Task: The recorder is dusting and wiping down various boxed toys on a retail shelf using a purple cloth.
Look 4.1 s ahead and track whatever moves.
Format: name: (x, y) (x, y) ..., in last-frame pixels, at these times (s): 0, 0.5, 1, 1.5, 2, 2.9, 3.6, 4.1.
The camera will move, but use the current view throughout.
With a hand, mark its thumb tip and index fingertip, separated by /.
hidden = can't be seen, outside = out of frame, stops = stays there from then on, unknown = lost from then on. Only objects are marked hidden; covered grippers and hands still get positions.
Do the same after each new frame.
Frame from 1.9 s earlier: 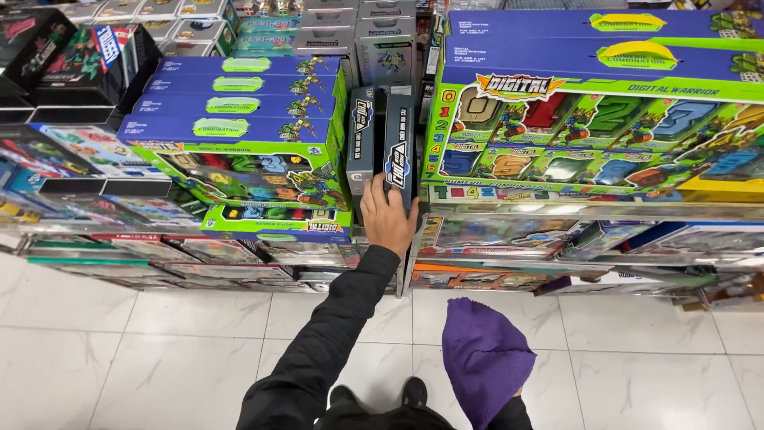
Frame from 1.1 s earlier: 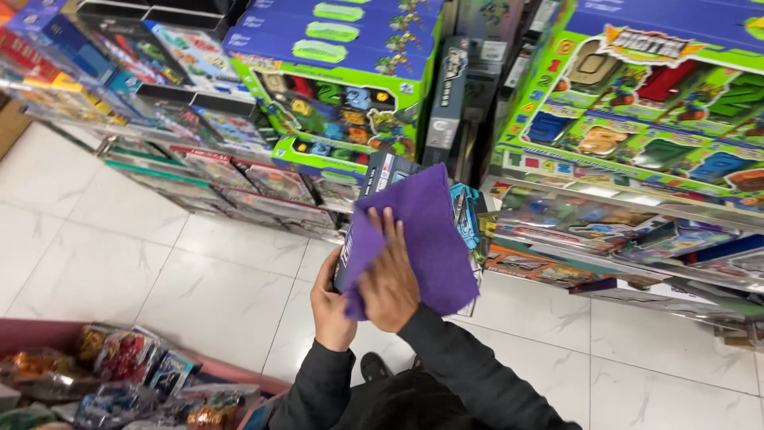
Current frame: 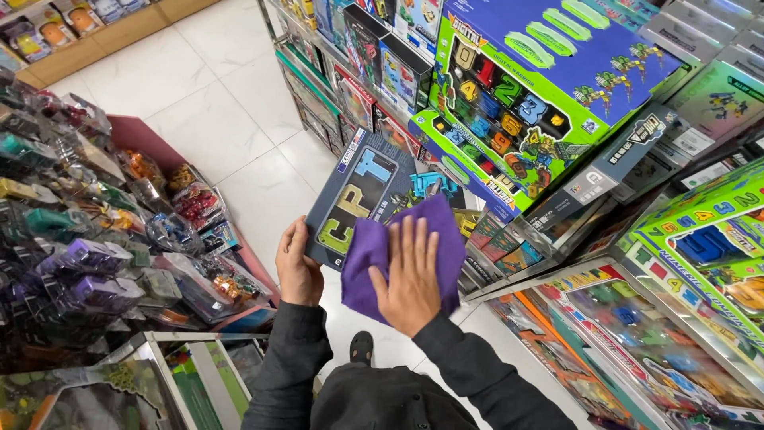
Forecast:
purple cloth: (403, 260) (430, 206) (451, 220) (458, 231) (462, 238) (484, 311) (444, 323) (479, 335)
dark gray letter robot toy box: (388, 221) (383, 238) (408, 254) (414, 251) (417, 249) (409, 258) (471, 226) (579, 189)
left hand: (296, 225)/(309, 216) (287, 225)/(306, 231) (354, 218)/(355, 212) (416, 258)/(402, 220) (407, 261)/(398, 226) (357, 199)/(375, 193) (409, 200)/(419, 201) (551, 210)/(521, 183)
right hand: (374, 264)/(403, 220) (392, 203)/(402, 159) (454, 192)/(470, 171) (423, 224)/(420, 207) (427, 223)/(427, 227) (499, 261)/(476, 263) (508, 323)/(495, 311) (506, 346)/(493, 337)

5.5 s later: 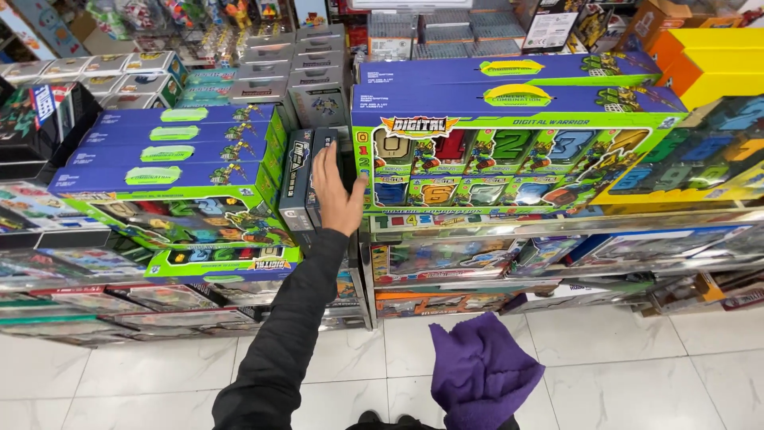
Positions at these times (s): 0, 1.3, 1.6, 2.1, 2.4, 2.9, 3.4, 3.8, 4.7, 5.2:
purple cloth: (481, 370) (680, 273) (630, 232) (567, 188) (450, 408) (476, 327) (495, 324) (469, 347) (418, 347) (468, 303)
dark gray letter robot toy box: (331, 173) (336, 200) stops
large green and blue Digital Warrior toy box: (507, 149) (487, 219) (463, 209) (422, 312) (430, 357) (417, 398) (412, 410) (406, 417) (372, 381) (344, 378)
left hand: (359, 172)/(326, 145) (384, 261)/(369, 207) (337, 270)/(324, 235) outside/(334, 427) outside outside outside outside outside unknown
right hand: (521, 371)/(498, 359) (711, 270)/(683, 241) (659, 216)/(645, 196) (535, 225)/(543, 207) outside (472, 344)/(448, 339) (472, 345)/(459, 336) (451, 356)/(441, 348) (416, 364)/(386, 344) (473, 272)/(454, 265)

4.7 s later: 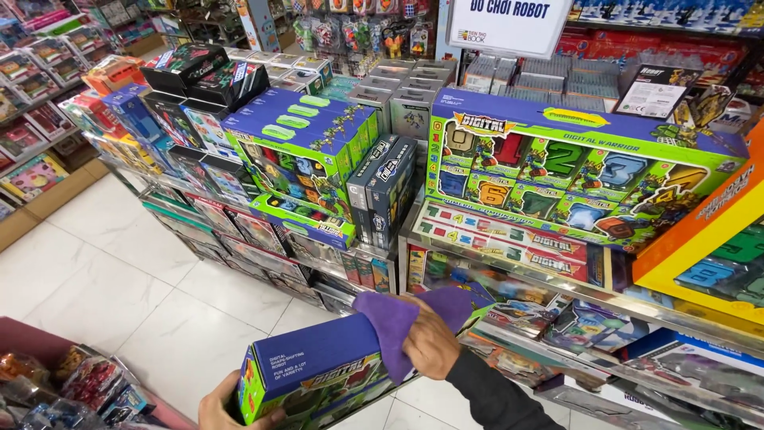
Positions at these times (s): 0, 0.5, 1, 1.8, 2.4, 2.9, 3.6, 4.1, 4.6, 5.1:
purple cloth: (406, 320) (478, 327) (478, 325) (447, 292) (398, 238) (306, 370) (266, 297) (378, 155) (555, 290) (621, 289)
large green and blue Digital Warrior toy box: (364, 358) (347, 360) (340, 360) (274, 300) (256, 261) (169, 291) (249, 298) (327, 288) (397, 279) (491, 224)
right hand: (397, 330)/(381, 308) (491, 296)/(477, 288) (493, 314)/(476, 306) (458, 191)/(447, 184) (365, 248)/(364, 232) (293, 391)/(286, 367) (234, 346)/(230, 301) (363, 156)/(365, 147) (562, 270)/(558, 264) (642, 269)/(631, 263)

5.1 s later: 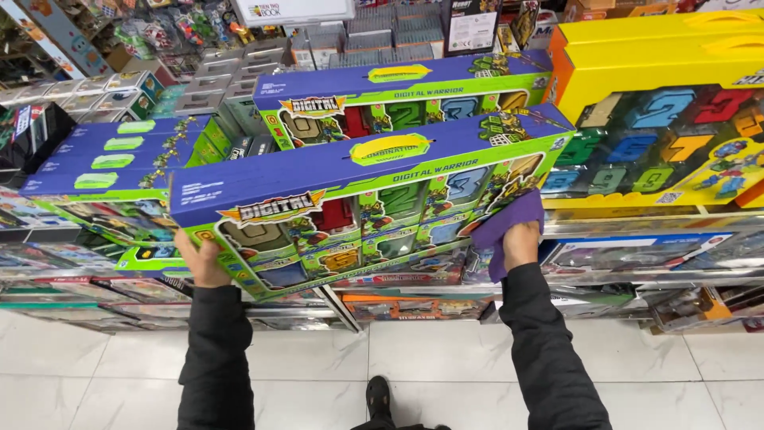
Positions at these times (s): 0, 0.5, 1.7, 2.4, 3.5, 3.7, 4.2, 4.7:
purple cloth: (507, 229) (519, 210) (609, 289) (747, 279) outside outside outside (647, 214)
large green and blue Digital Warrior toy box: (376, 203) (406, 167) (352, 159) (395, 142) stops
large yellow number toy box: (663, 129) (663, 129) (663, 129) (663, 129) (712, 106) (712, 107) (687, 108) (569, 290)
left hand: (201, 235)/(203, 219) (257, 166)/(248, 140) (244, 156)/(239, 146) (369, 184)/(343, 156) (581, 109)/(552, 58) (545, 133)/(550, 61) (566, 192)/(533, 111) (475, 367)/(459, 327)
right hand: (519, 206)/(511, 201) (527, 198)/(533, 186) (661, 302)/(647, 280) outside/(759, 251) (715, 80)/(755, 34) (713, 83)/(750, 28) (756, 80)/outside (609, 238)/(617, 199)

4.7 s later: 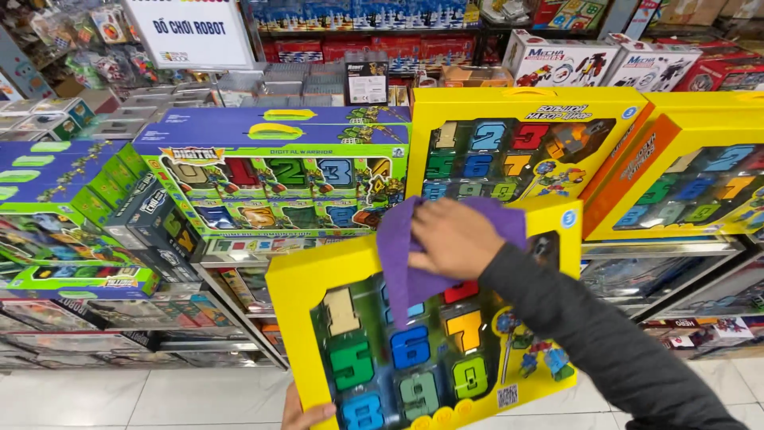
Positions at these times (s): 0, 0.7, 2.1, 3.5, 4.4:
purple cloth: (436, 245) (375, 344) (319, 261) (257, 347) (353, 288)
large yellow number toy box: (430, 322) (304, 336) (312, 348) (337, 360) (377, 352)
left hand: (328, 396)/(324, 357) outside outside outside outside
right hand: (405, 264)/(416, 233) (355, 389)/(339, 338) (277, 314)/(292, 258) (213, 343)/(214, 330) (305, 273)/(322, 268)

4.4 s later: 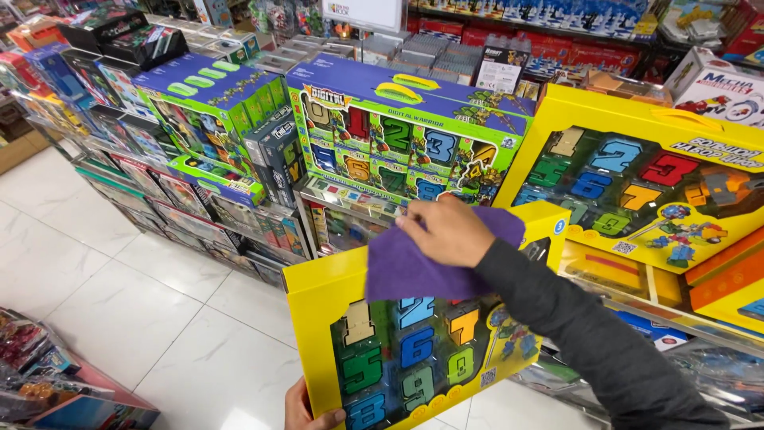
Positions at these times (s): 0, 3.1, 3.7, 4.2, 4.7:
purple cloth: (436, 253) (473, 368) (646, 404) (598, 333) (572, 306)
large yellow number toy box: (424, 328) hidden (520, 241) (561, 203) (609, 200)
right hand: (399, 224)/(414, 226) (449, 385)/(442, 368) (645, 387)/(644, 378) (618, 319)/(615, 310) (596, 288)/(585, 282)

